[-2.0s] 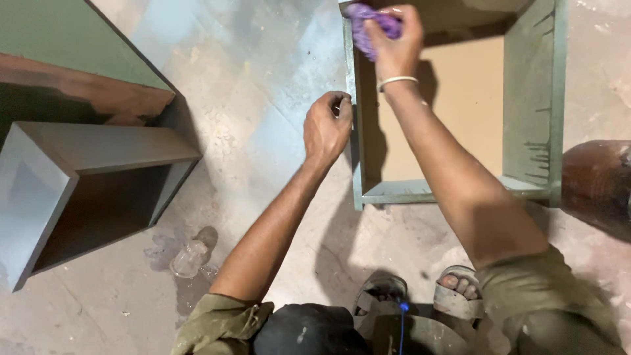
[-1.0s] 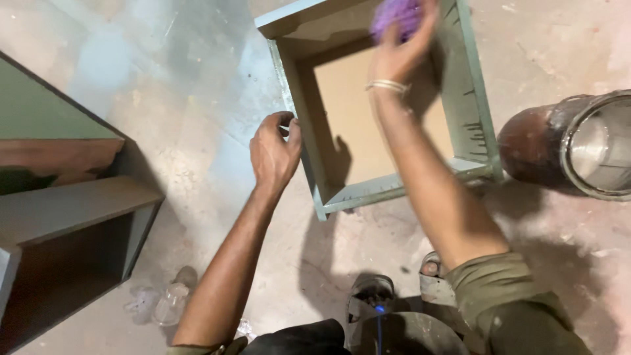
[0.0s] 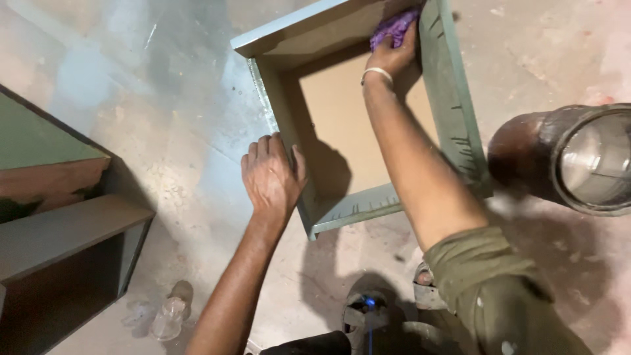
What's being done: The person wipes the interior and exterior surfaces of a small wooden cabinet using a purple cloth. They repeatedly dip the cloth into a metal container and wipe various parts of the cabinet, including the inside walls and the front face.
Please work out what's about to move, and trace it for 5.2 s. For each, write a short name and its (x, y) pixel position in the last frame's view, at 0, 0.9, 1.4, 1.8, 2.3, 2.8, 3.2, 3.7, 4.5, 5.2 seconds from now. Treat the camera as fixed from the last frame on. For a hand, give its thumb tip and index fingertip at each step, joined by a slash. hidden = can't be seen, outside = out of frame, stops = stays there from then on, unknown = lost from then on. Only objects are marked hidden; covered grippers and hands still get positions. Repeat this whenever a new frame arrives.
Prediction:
purple cloth: (392, 30) (389, 37) (360, 50) (334, 62) (289, 79) (290, 88) (268, 75) (311, 71) (558, 185) (419, 181)
left hand: (294, 150)/(280, 139) (288, 151)/(276, 147) (283, 155)/(277, 150) (281, 155)/(268, 137) (281, 156)/(264, 138) (279, 157)/(265, 142) (278, 159)/(264, 142) (284, 159)/(275, 149) (296, 174)/(280, 157) (276, 192)/(270, 141)
right hand: (391, 27)/(416, 10) (383, 35)/(384, 35) (337, 64)/(337, 55) (337, 69)/(330, 66) (297, 95)/(288, 92) (292, 93)/(287, 78) (273, 80)/(269, 68) (311, 71)/(303, 53) (572, 180)/(559, 162) (433, 184)/(414, 170)

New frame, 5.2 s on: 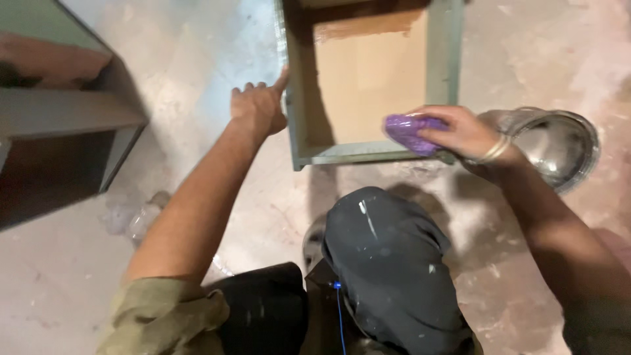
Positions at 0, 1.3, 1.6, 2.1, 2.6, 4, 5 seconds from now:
purple cloth: (414, 132) (343, 135) (341, 152) (378, 151) hidden (313, 156) (533, 148)
left hand: (279, 114)/(285, 63) (277, 98)/(269, 61) (278, 99)/(270, 67) (283, 99)/(273, 66) (288, 97)/(271, 65) (291, 91)/(277, 65) (300, 72)/(299, 63)
right hand: (426, 136)/(412, 122) (343, 145)/(333, 142) (354, 151)/(345, 151) (381, 150)/(379, 150) (408, 141)/(409, 141) (334, 150)/(316, 150) (546, 160)/(550, 151)

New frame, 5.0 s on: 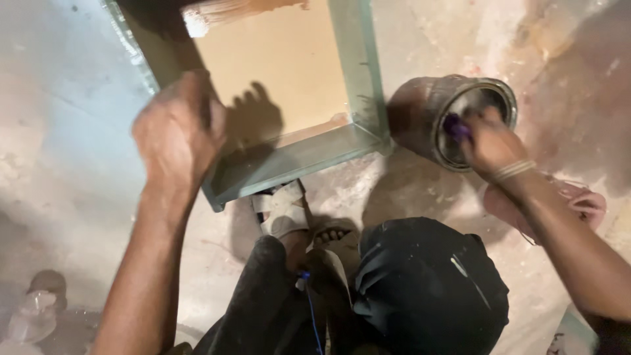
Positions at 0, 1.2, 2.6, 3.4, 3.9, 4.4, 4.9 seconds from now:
purple cloth: (456, 126) hidden hidden hidden hidden (286, 132) (222, 43)
left hand: (210, 98)/(204, 84) (239, 115)/(238, 98) (231, 131)/(228, 127) (232, 133)/(231, 112) (218, 133)/(222, 100) (168, 108)/(156, 78) (178, 111)/(162, 79)
right hand: (468, 137)/(469, 127) (339, 111)/(338, 105) (351, 104)/(354, 96) (340, 63)/(340, 54) (373, 125)/(361, 122) (289, 134)/(282, 131) (234, 62)/(229, 53)

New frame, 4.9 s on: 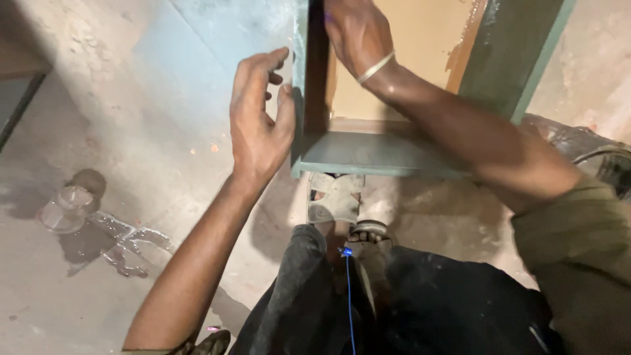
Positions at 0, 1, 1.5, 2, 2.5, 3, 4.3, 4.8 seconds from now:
purple cloth: (328, 18) (325, 1) outside outside (314, 31) (329, 123) (542, 184) (558, 214)
left hand: (281, 90)/(282, 51) (281, 83)/(292, 50) (290, 86)/(306, 54) (275, 58)/(286, 34) (269, 59)/(279, 29) (265, 57)/(275, 30) (357, 76)/(372, 52) (374, 121)/(384, 96)
right hand: (331, 42)/(330, 31) (320, 6)/(321, 6) outside outside (330, 55)/(325, 6) (337, 132)/(325, 88) (558, 195)/(558, 184) unknown

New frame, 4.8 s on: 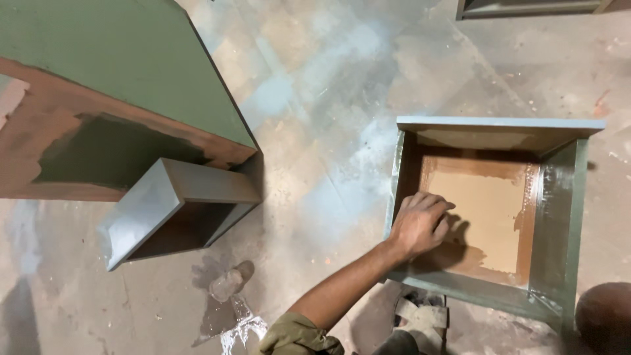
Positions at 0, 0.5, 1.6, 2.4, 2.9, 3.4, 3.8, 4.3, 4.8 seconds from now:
purple cloth: outside outside (431, 140) (529, 135) (544, 133) (459, 145) (436, 215) (421, 209) (451, 153)
left hand: (444, 221)/(451, 206) (424, 209)/(430, 196) (417, 196)/(424, 179) (412, 193)/(420, 177) (407, 194)/(413, 180) (408, 194)/(413, 179) (405, 194)/(412, 179) (406, 195)/(412, 180) (413, 201)/(418, 186)

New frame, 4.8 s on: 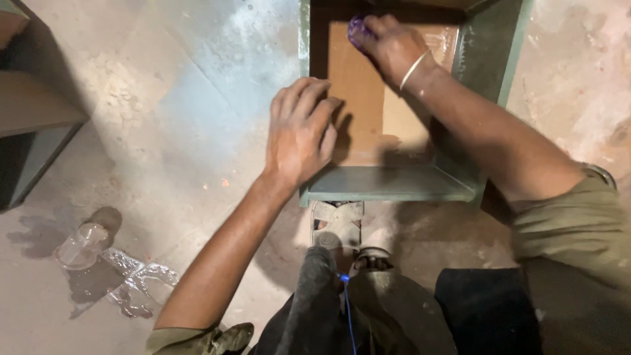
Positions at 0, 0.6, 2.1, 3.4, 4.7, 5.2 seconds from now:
purple cloth: (359, 31) (385, 61) (378, 144) (343, 163) (401, 174) (561, 206)
left hand: (324, 124)/(330, 101) (326, 124)/(332, 104) (318, 117)/(324, 99) (318, 111)/(325, 93) (321, 128)/(284, 94) (324, 160)/(313, 135)
right hand: (365, 61)/(359, 42) (392, 90)/(387, 72) (379, 155)/(374, 140) (346, 162)/(349, 158) (418, 190)/(388, 167) (563, 227)/(565, 201)

